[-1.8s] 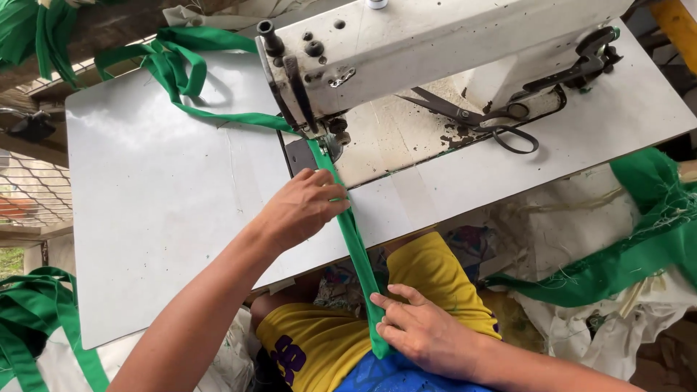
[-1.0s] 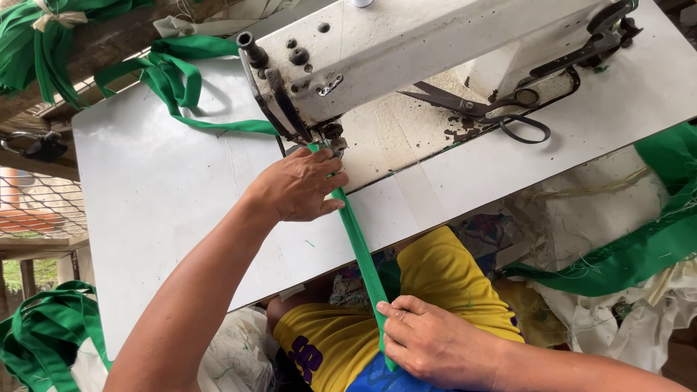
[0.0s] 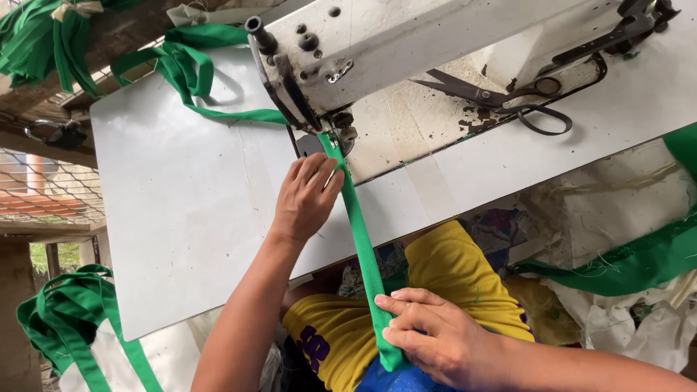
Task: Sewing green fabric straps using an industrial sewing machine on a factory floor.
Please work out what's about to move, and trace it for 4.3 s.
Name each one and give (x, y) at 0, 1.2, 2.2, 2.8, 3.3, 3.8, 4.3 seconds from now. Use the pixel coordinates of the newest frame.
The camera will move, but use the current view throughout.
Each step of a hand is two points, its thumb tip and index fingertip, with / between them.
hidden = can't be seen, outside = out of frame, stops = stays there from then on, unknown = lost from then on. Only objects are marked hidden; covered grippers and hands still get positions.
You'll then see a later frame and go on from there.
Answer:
green fabric strap: (355, 218) (359, 233) (355, 221) (358, 222) (359, 216) (351, 205) (352, 201)
left hand: (335, 169)/(337, 173) (362, 213)/(348, 185) (336, 187)/(335, 182) (346, 207)/(347, 193) (361, 215)/(347, 189) (345, 188)/(335, 168) (354, 211)/(347, 192)
right hand: (398, 347)/(387, 337) (391, 336)/(379, 331) (387, 301)/(371, 296) (387, 303)/(379, 294) (397, 298)/(383, 289) (368, 261)/(365, 259) (379, 262)/(365, 258)

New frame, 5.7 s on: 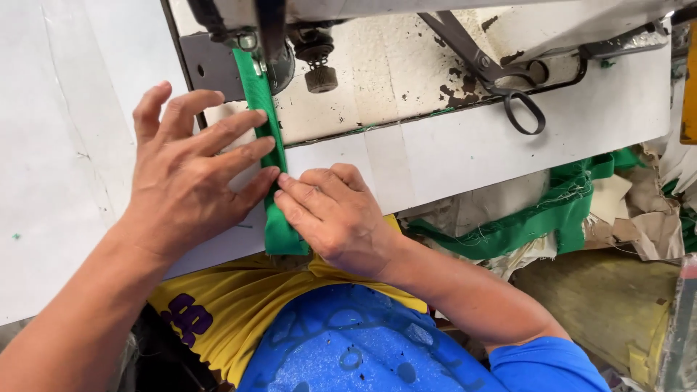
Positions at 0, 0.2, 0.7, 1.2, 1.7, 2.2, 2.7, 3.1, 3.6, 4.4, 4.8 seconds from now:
green fabric strap: (273, 152) (269, 146) (269, 144) (280, 140) (312, 255) (310, 251) (310, 246) (304, 249) (303, 253) (291, 258) (299, 243)
left hand: (279, 157)/(266, 143) (271, 125)/(257, 112) (250, 73)/(236, 46) (329, 253)/(271, 237) (347, 358)/(347, 345) (320, 368)/(336, 344) (324, 365)/(323, 364) (333, 373)/(329, 388) (332, 385)/outside outside/(312, 389) outside/(323, 391)
right hand: (290, 200)/(279, 189) (278, 163)/(270, 158) (278, 143)/(266, 120) (331, 217)/(335, 216) (357, 336)/(353, 333) (346, 348)/(356, 354) (345, 351)/(360, 352) (343, 368)/(350, 374) (341, 378)/(346, 383) outside/(316, 376) (337, 384)/(327, 377)

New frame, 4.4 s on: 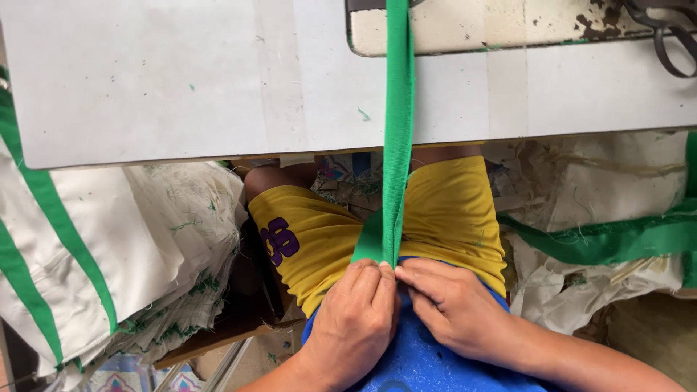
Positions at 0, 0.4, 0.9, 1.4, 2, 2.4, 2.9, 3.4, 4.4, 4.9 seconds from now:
green fabric strap: (397, 142) (410, 122) (410, 123) (408, 111) (407, 121) (410, 123) (408, 120) (402, 131) (405, 133) (404, 117)
left hand: (397, 280)/(391, 269) (397, 279)/(402, 271) (418, 165)/(394, 170) (417, 156)/(401, 169) (404, 162)/(396, 172) (407, 62)/(415, 90) (410, 60)/(390, 71) (393, 72)/(399, 35) (415, 142)/(410, 84) (417, 132)/(409, 81)
right hand: (410, 288)/(393, 271) (415, 272)/(407, 261) (425, 267)/(414, 268) (433, 266)/(437, 273) (441, 266)/(437, 266) (430, 267)/(428, 270) (426, 269)/(431, 278) (426, 265)/(432, 272) (419, 266)/(415, 267) (411, 254)/(409, 255)

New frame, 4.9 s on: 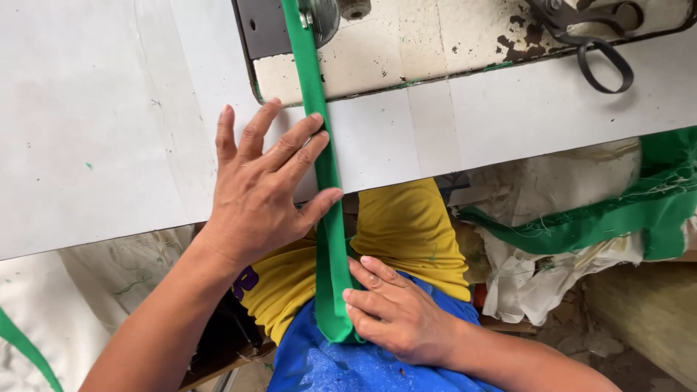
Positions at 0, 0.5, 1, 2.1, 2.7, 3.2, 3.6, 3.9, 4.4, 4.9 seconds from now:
green fabric strap: (327, 174) (323, 148) (336, 155) (318, 117) (307, 102) (303, 103) (316, 109) (338, 148) (337, 192) (344, 208)
left hand: (342, 188)/(325, 137) (322, 115)/(310, 72) (346, 169)/(333, 133) (328, 144)/(319, 119) (307, 92)/(305, 89) (299, 42)/(295, 28) (295, 40)/(278, 32) (252, 181)/(236, 154) (364, 319)/(372, 301) (378, 333)/(373, 321)
right hand: (353, 315)/(352, 315) (344, 267)/(349, 269) (363, 268)/(358, 263) (335, 189)/(328, 185) (315, 109)/(315, 113) (313, 66)/(311, 63) (338, 238)/(350, 199) (346, 280)/(338, 263) (388, 289)/(380, 300) (380, 317)/(385, 315)

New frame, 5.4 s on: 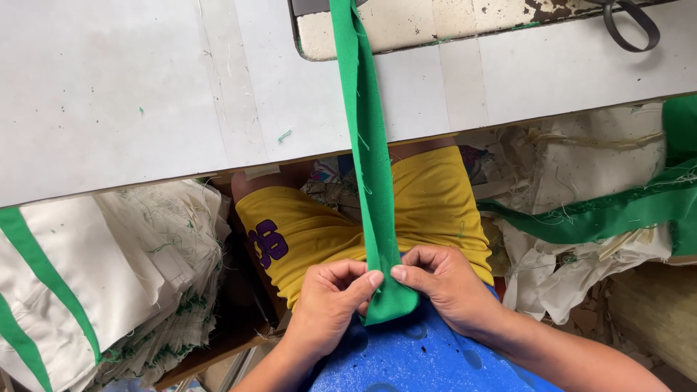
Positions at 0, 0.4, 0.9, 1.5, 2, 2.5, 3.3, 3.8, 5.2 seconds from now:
green fabric strap: (370, 158) (366, 149) (366, 146) (362, 142) (352, 142) (367, 133) stops
left hand: (377, 276)/(381, 281) (376, 280)/(350, 308) (383, 279)/(372, 286) (372, 280)/(365, 291) (353, 281)/(346, 275) (348, 198)/(356, 187) (383, 169)/(364, 181) (376, 165)/(370, 178) (364, 67)/(346, 83)
right hand: (395, 269)/(402, 280) (390, 275)/(401, 287) (388, 274)/(404, 290) (378, 281)/(397, 291) (378, 290)/(361, 272) (391, 268)/(382, 264) (406, 259)/(395, 254) (408, 263)/(398, 252) (392, 265)/(384, 258)

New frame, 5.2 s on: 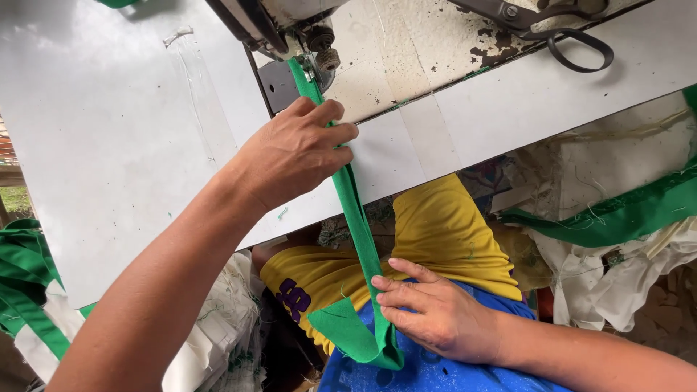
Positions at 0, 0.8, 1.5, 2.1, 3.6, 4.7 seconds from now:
left hand: (335, 146)/(321, 165) (330, 160)/(345, 175) (342, 184)/(337, 198) (340, 184)/(331, 202) (310, 102)/(303, 126) (338, 166)/(335, 154)
right hand: (391, 319)/(383, 313) (396, 311)/(389, 311) (387, 312)/(397, 316) (387, 299)/(393, 298) (381, 309)/(397, 310) (370, 317)/(388, 320)

